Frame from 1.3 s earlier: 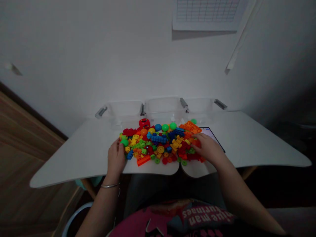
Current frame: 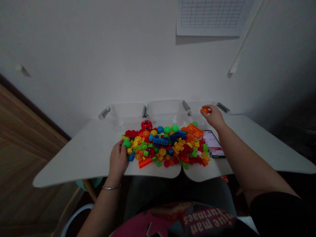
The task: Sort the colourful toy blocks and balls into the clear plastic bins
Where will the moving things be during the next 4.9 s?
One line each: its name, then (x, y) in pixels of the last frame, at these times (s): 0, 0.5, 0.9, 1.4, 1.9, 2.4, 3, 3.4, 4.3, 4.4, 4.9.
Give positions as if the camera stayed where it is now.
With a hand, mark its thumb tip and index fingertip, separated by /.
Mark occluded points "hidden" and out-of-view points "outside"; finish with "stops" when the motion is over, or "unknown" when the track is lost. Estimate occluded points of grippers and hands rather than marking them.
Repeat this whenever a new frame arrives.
orange ball: (205, 111) (201, 124) stops
green ball: (175, 128) (175, 128) (175, 128) (175, 128) (176, 128) (179, 124) (204, 108) (198, 113) (189, 122) stops
right hand: (202, 112)/(202, 108) (199, 113)/(197, 113) (200, 109)/(199, 107) (174, 127)/(172, 121) (174, 131)/(174, 124) (180, 127)/(178, 120) (202, 111)/(202, 104) (198, 115)/(196, 110) (191, 116)/(190, 109) (180, 121)/(178, 116) (166, 132)/(165, 125)

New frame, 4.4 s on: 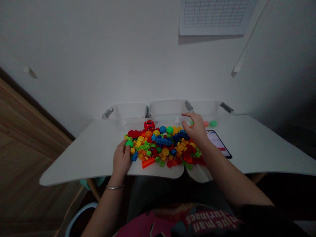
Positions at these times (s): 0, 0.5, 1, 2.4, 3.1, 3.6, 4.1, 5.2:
green ball: (170, 130) (170, 130) (178, 123) (211, 119) stops
blue ball: (163, 130) (163, 130) (163, 130) (163, 130) (163, 130) (162, 130) (166, 126) (197, 117)
right hand: (183, 121)/(181, 116) (169, 132)/(167, 125) (178, 127)/(176, 120) (206, 110)/(204, 108) (165, 128)/(160, 122) (164, 132)/(159, 126) (166, 129)/(164, 124) (201, 115)/(196, 114)

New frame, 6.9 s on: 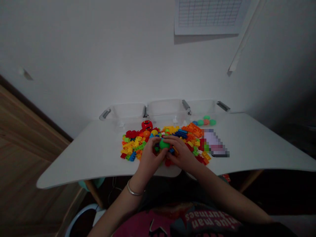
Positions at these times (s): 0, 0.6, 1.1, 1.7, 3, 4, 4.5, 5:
green ball: (164, 144) (194, 119) (201, 109) (186, 119) stops
small light blue toy piece: (151, 137) (151, 137) (151, 137) (151, 137) (151, 137) (152, 137) (172, 117) (198, 111)
left hand: (165, 148)/(161, 140) (164, 154)/(166, 145) (160, 154)/(159, 143) (149, 151)/(146, 140) stops
right hand: (167, 152)/(162, 142) (192, 123)/(195, 114) (200, 110)/(201, 106) (203, 106)/(198, 105) (152, 133)/(152, 129) (152, 139)/(151, 133) (171, 120)/(171, 114) (197, 111)/(196, 109)

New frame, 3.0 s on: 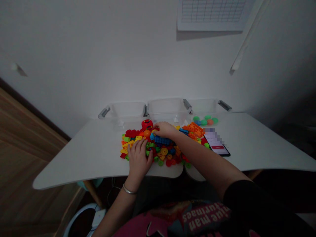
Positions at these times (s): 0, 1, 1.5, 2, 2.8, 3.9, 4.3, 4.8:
small light blue toy piece: (152, 136) (153, 136) (174, 117) (200, 110) hidden hidden hidden hidden
small red toy piece: hidden hidden hidden hidden hidden (153, 138) (155, 135) (179, 113)
right hand: (153, 132)/(153, 128) (153, 138)/(152, 133) (173, 119)/(173, 113) (200, 111)/(198, 108) (191, 108)/(185, 107) (151, 143)/(154, 139) (153, 139)/(153, 135) (177, 117)/(177, 112)

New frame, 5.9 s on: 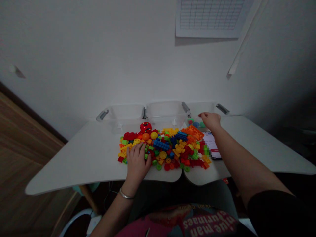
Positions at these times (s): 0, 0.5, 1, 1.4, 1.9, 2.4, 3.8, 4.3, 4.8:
yellow ball: (154, 136) (154, 136) (154, 136) (154, 135) (161, 129) (172, 119) (196, 123) stops
right hand: (203, 114)/(199, 116) (203, 108)/(200, 105) (162, 132)/(158, 130) (153, 134)/(153, 131) (152, 136)/(153, 130) (170, 122)/(172, 115) (200, 115)/(197, 114) (163, 122)/(160, 119) (145, 137)/(144, 134)

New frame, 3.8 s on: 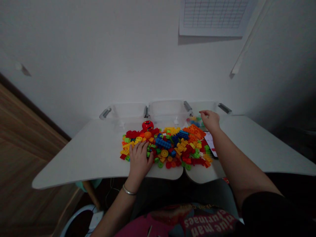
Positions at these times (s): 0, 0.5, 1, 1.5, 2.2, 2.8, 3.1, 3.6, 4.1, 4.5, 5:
orange ball: (148, 134) (148, 134) (147, 134) (148, 135) (184, 111) (205, 112) hidden hidden hidden hidden hidden
left hand: (151, 152)/(149, 142) (151, 152)/(149, 142) (150, 152)/(149, 143) (151, 152)/(149, 143) (151, 152)/(149, 143) (151, 152)/(150, 143) (151, 152)/(150, 143) (152, 152)/(150, 142) (150, 151)/(149, 142) (146, 130)/(144, 122) (151, 129)/(150, 121)
right hand: (202, 114)/(199, 113) (166, 120)/(162, 117) (147, 135)/(147, 132) (148, 136)/(149, 132) (183, 115)/(185, 107) (204, 114)/(206, 110) (203, 116)/(203, 114) (193, 146)/(192, 135) (184, 156)/(182, 144) stops

